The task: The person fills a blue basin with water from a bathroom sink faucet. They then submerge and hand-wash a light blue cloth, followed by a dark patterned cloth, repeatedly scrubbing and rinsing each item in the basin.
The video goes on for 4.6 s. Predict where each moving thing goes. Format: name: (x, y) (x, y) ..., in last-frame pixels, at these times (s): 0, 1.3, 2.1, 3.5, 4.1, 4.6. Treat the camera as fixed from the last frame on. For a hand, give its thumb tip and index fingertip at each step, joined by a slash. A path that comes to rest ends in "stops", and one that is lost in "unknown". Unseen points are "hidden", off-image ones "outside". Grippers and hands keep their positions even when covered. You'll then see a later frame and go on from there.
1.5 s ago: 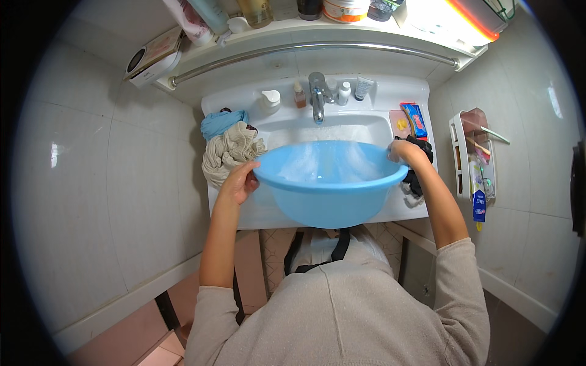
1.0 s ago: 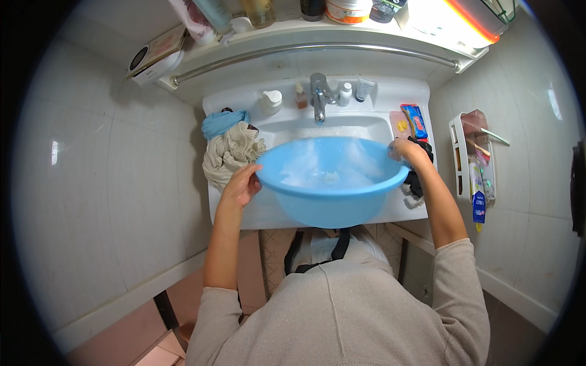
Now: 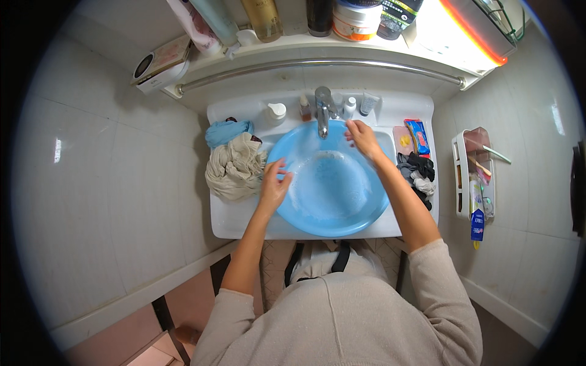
blue plastic basin: (329, 179) (330, 186) (330, 186) (329, 193) (329, 192) (324, 190)
left hand: (291, 175)/(284, 159) (311, 145)/(326, 141) (323, 160)/(321, 152) (273, 186)/(266, 167) (271, 185)/(264, 165) (267, 185)/(260, 167)
right hand: (346, 122)/(344, 128) (301, 133)/(307, 141) (332, 160)/(334, 157) (320, 147)/(327, 125) (348, 159)/(334, 149) (382, 172)/(386, 160)

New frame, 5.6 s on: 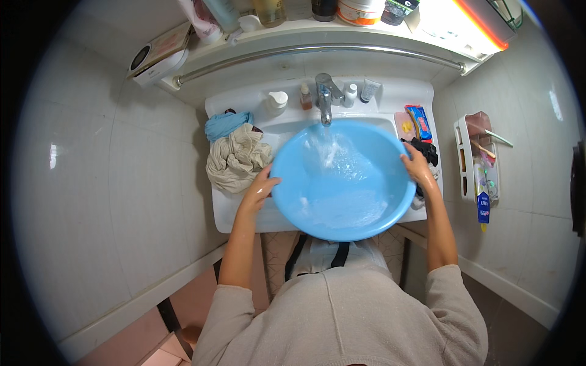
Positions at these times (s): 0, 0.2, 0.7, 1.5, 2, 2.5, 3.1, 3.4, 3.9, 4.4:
blue plastic basin: (342, 180) (356, 172) (358, 168) (363, 176) (335, 182) (318, 200) (319, 202) (309, 211) (284, 221) (271, 222)
left hand: (281, 181)/(280, 165) (297, 172)/(291, 158) (298, 150)/(300, 148) (303, 164)/(303, 160) (282, 205)/(273, 187) (271, 234)/(259, 219) (274, 238)/(261, 221) (261, 245)/(249, 228) (247, 262)/(231, 248) (256, 278)/(236, 271)
right hand: (401, 155)/(404, 143) (415, 152)/(419, 140) (415, 167)/(424, 151) (416, 183)/(423, 170) (394, 172)/(401, 155) (372, 167)/(373, 149) (365, 160)/(370, 147) (364, 174)/(367, 162) (330, 172)/(329, 162) (333, 178)/(329, 174)

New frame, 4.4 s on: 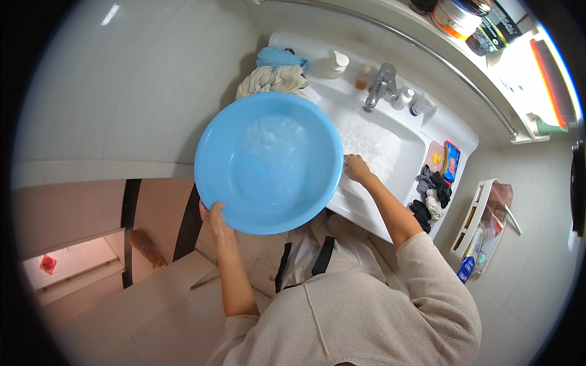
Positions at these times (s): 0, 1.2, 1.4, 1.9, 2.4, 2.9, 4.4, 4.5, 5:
blue plastic basin: (268, 164) (270, 164) (271, 165) (279, 166) (310, 152) (321, 149) stops
left hand: (222, 205)/(209, 189) (231, 213)/(213, 203) (233, 212)/(214, 201) (235, 208)/(218, 189) (255, 165)/(248, 139) (270, 151)/(267, 125) (272, 149)/(268, 125) (271, 150)/(268, 125) (269, 156)/(266, 131)
right hand: (346, 163)/(345, 158) (354, 143)/(353, 136) (352, 145)/(355, 139) (343, 148)/(349, 132) (377, 172)/(387, 159) (327, 165)/(323, 165) (322, 152)/(334, 140) (318, 168)/(326, 154) (339, 128)/(330, 116)

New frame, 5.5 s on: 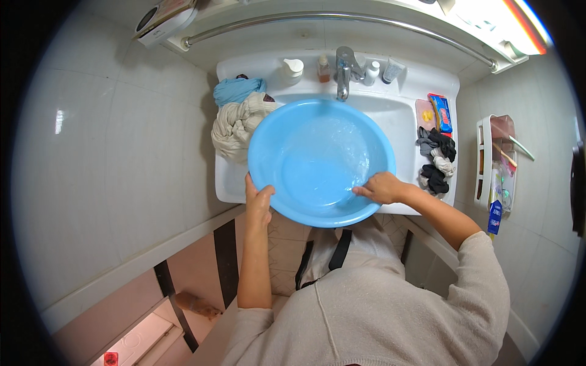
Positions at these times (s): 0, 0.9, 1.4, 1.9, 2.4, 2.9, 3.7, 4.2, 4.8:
blue plastic basin: (321, 163) (372, 166) (375, 157) (382, 149) (395, 173) (369, 156) (346, 144) stops
left hand: (273, 189)/(261, 168) (312, 181)/(313, 172) (332, 162)/(336, 158) (362, 162)/(369, 156) (358, 177)/(363, 173) (310, 146)/(309, 141) (291, 140)/(285, 130) (292, 148)/(279, 134) (287, 148)/(277, 136)
right hand: (360, 187)/(374, 188) (436, 148)/(439, 120) (411, 146)/(433, 111) (377, 142)/(406, 99) (410, 128)/(438, 105) (429, 171)/(443, 156) (393, 127)/(403, 114) (359, 66)/(353, 69) (399, 136)/(406, 124)

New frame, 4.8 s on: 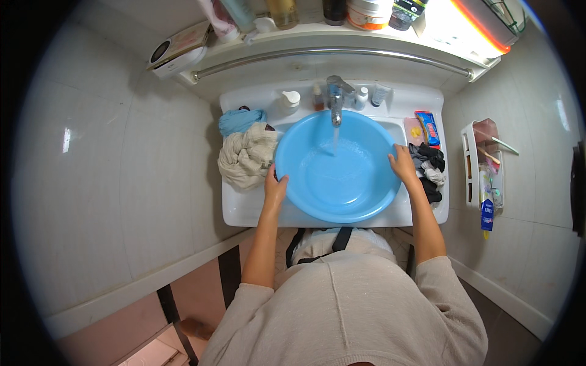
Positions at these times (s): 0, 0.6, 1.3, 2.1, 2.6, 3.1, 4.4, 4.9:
light blue cloth: (240, 121) (244, 118) (227, 114) (343, 152) (352, 155) (356, 144) (329, 171) (328, 168)
left hand: (287, 174)/(278, 163) (244, 128)/(234, 118) (218, 111)/(214, 100) (309, 152)/(308, 139) (336, 167)/(335, 146) (318, 135)/(311, 131) (319, 174)/(317, 169) (324, 195)/(324, 175)
right hand: (390, 154)/(396, 142) (349, 154)/(351, 139) (329, 172)/(330, 166) (374, 147)/(377, 137) (367, 141)/(367, 135) (389, 125)/(387, 119) (333, 186)/(330, 184) (322, 173)/(322, 182)

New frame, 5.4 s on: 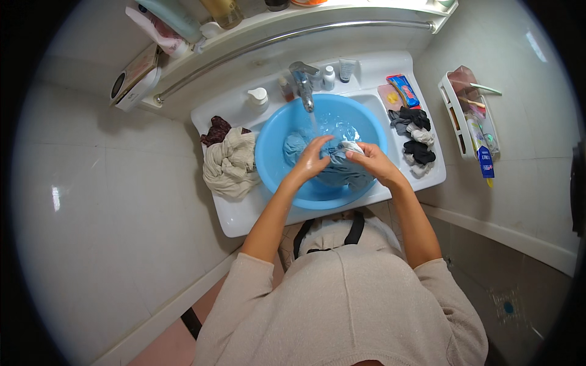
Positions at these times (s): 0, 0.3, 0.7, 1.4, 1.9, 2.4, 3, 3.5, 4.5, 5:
light blue cloth: (334, 162) (347, 156) (329, 152) (323, 134) (318, 137) (359, 114) (311, 151) (316, 159) (305, 157) (299, 149)
left hand: (328, 156)/(330, 140) (329, 149)/(334, 143) (298, 143)/(299, 131) (279, 110)/(282, 107) (311, 127)/(309, 108) (335, 159)/(332, 154) (287, 158)/(287, 139) (317, 155)/(306, 138) (317, 146)/(314, 146) (305, 129)/(317, 132)
right hand: (348, 151)/(342, 154) (372, 130)/(364, 140) (363, 149)/(363, 131) (366, 109)/(366, 107) (327, 125)/(324, 111) (381, 74)/(370, 60) (341, 137)/(338, 122) (326, 150)/(318, 131) (327, 145)/(327, 130) (296, 159)/(303, 155)

